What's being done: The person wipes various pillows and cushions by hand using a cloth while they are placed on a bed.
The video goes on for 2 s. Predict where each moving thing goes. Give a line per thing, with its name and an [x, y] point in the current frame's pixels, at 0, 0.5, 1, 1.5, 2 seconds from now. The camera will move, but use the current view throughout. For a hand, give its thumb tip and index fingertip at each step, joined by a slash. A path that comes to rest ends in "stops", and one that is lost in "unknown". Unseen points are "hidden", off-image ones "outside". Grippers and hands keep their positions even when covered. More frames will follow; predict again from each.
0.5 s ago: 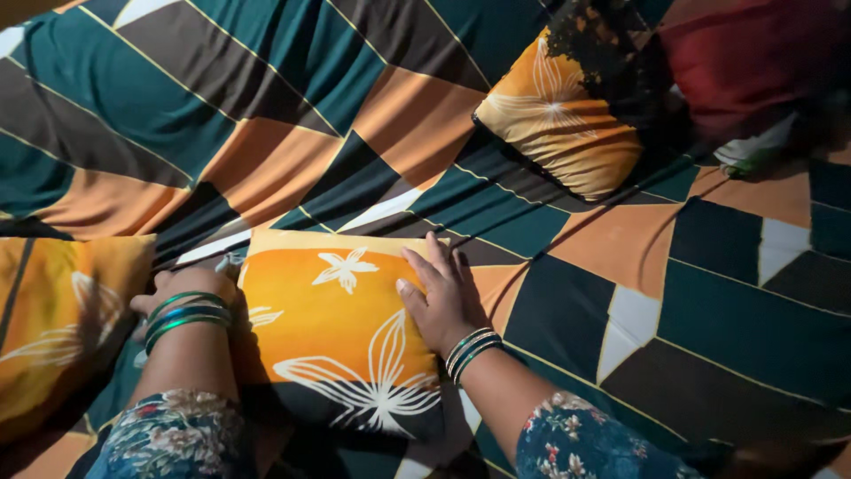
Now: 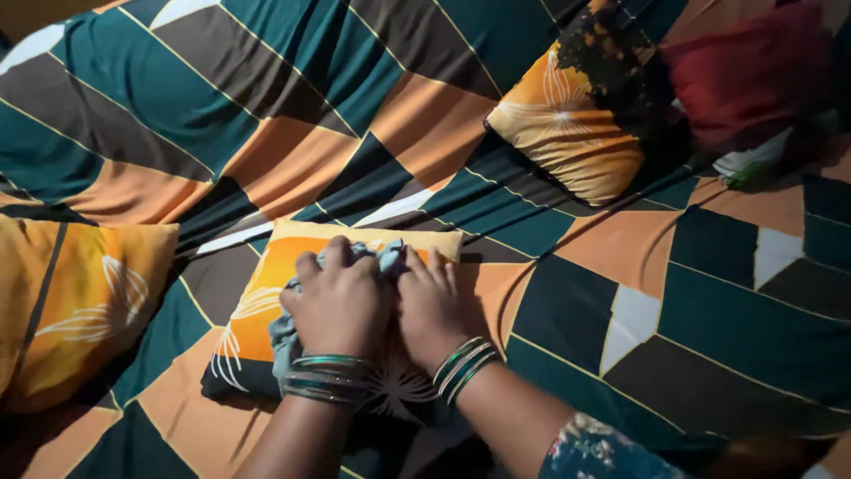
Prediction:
blue-grey wiping cloth: [332, 282] [243, 296] [230, 315] [207, 336] [303, 335]
left hand: [373, 278]/[370, 272] [279, 296]/[263, 277] [258, 321]/[244, 312] [225, 346]/[198, 338] [322, 363]/[304, 335]
right hand: [400, 294]/[403, 282] [379, 312]/[391, 266] [345, 338]/[348, 288] [347, 336]/[346, 290] [356, 342]/[350, 298]

